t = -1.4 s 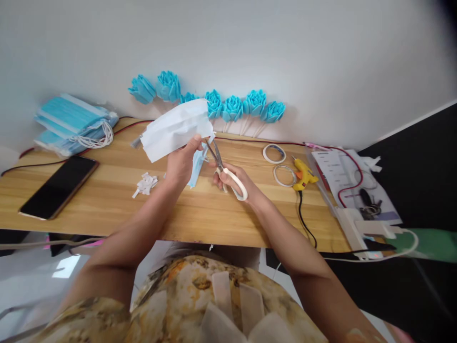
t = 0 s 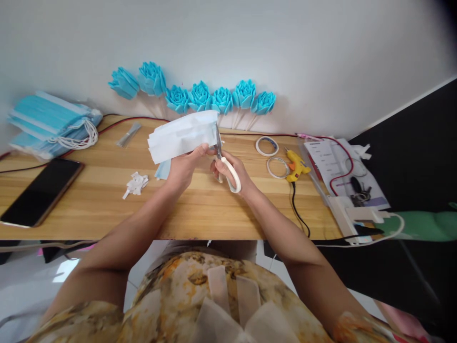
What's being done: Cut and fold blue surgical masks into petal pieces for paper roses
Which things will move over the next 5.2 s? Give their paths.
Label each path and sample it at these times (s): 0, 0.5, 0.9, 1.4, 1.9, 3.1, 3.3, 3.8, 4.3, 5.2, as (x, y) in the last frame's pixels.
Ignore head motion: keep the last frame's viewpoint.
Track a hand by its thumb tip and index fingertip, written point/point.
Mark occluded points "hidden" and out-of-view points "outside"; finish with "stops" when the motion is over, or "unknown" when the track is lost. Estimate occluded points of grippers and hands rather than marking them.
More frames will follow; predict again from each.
white pleated mask sheet: (184, 135) (183, 135) (183, 135) (179, 133) (175, 128) (184, 132) (182, 138) (187, 159) (191, 153) (187, 159)
left hand: (209, 142)/(207, 149) (210, 142)/(205, 150) (214, 141)/(209, 151) (189, 130)/(196, 136) (187, 129)/(193, 123) (143, 114)/(163, 117) (127, 114)/(165, 123) (193, 161)/(195, 151) (191, 139)/(193, 144) (194, 154)/(193, 149)
right hand: (214, 161)/(206, 156) (214, 161)/(207, 156) (211, 162)/(207, 157) (208, 163)/(204, 155) (209, 162)/(205, 157) (217, 161)/(212, 152) (219, 164)/(214, 154) (216, 172)/(211, 159) (218, 167)/(212, 158) (216, 171)/(208, 160)

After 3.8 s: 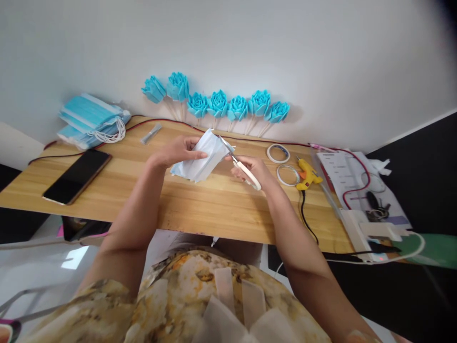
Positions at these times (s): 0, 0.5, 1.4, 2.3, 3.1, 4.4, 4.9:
left hand: (208, 159)/(210, 151) (209, 139)/(208, 145) (209, 153)/(208, 149) (218, 155)/(209, 156) (220, 159)/(211, 158) (219, 156)/(213, 157) (218, 154)/(212, 156)
right hand: (228, 171)/(223, 160) (230, 167)/(225, 159) (228, 171)/(221, 161) (226, 173)/(219, 164) (224, 174)/(227, 174) (221, 173)/(218, 167) (222, 174)/(225, 174)

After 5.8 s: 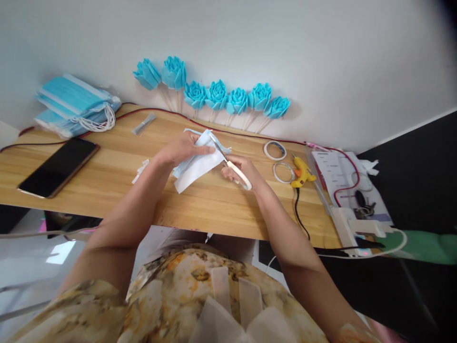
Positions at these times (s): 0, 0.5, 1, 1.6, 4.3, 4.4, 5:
white pleated mask sheet: (199, 162) (200, 160) (200, 164) (199, 165) (217, 145) stops
right hand: (217, 171)/(216, 169) (217, 169)/(216, 166) (217, 171)/(218, 166) (217, 173)/(221, 172) (231, 146)/(232, 159) stops

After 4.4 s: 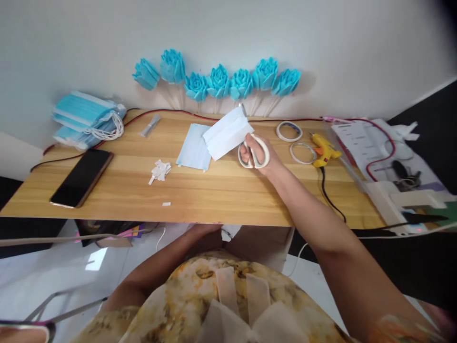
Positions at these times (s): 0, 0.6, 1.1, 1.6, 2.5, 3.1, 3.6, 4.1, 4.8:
white-handled scissors: (251, 147) (248, 145) (248, 144) (250, 141) (251, 145) (260, 135) (253, 135) (255, 132) (249, 136)
white pleated mask sheet: (227, 132) (224, 132) (225, 130) (227, 129) (228, 130) (241, 115) (216, 116) (214, 106) (209, 115)
right hand: (244, 129)/(245, 145) (243, 130)/(243, 148) (244, 130)/(244, 149) (246, 130)/(245, 149) (246, 129)/(241, 146) (252, 132)/(248, 135) (238, 136)/(239, 134) (250, 128)/(240, 134) (240, 136)/(236, 140)

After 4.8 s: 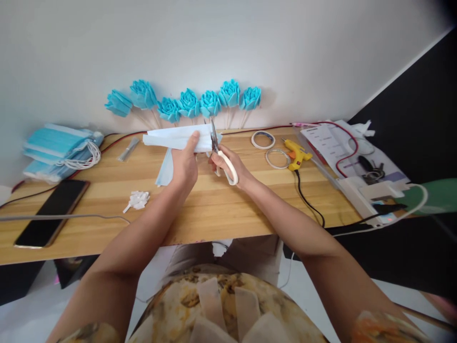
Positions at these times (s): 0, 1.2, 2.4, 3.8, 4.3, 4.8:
white-handled scissors: (219, 153) (221, 153) (216, 156) (247, 133) (237, 137) (245, 133)
white pleated mask sheet: (179, 138) (185, 143) (171, 130) (213, 126) (208, 145) (210, 147)
left hand: (199, 129)/(190, 129) (205, 134)/(199, 140) (179, 125)/(176, 123) (204, 141)/(201, 134) (207, 141)/(203, 133) (196, 131)/(198, 132)
right hand: (208, 155)/(210, 157) (212, 151)/(214, 157) (206, 156)/(203, 156) (229, 139)/(236, 128) (221, 144)/(224, 129) (230, 137)/(230, 127)

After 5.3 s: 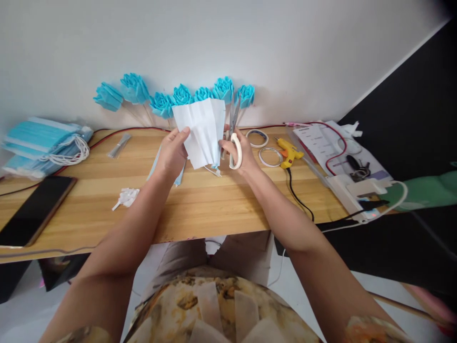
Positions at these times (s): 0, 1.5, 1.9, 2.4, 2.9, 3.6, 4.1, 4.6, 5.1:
white-handled scissors: (233, 135) (233, 133) (238, 131) (242, 129) (241, 130) (238, 131) (241, 129) (238, 131) (235, 131)
white pleated mask sheet: (201, 131) (193, 122) (197, 131) (208, 141) (207, 144) (204, 149) (203, 150) (205, 139) (197, 134)
left hand: (191, 125)/(195, 129) (179, 120)/(181, 124) (188, 126)/(189, 132) (198, 133)/(199, 138) (192, 129)/(190, 140) (198, 133)/(193, 135) (189, 127)/(189, 135) (196, 130)/(198, 136) (192, 129)/(189, 133)
right hand: (217, 140)/(219, 129) (219, 141)/(221, 129) (225, 131)/(223, 121) (227, 133)/(228, 122) (224, 135)/(229, 124) (225, 134)/(227, 124) (226, 130)/(229, 119) (222, 136)/(225, 126) (220, 135)/(221, 125)

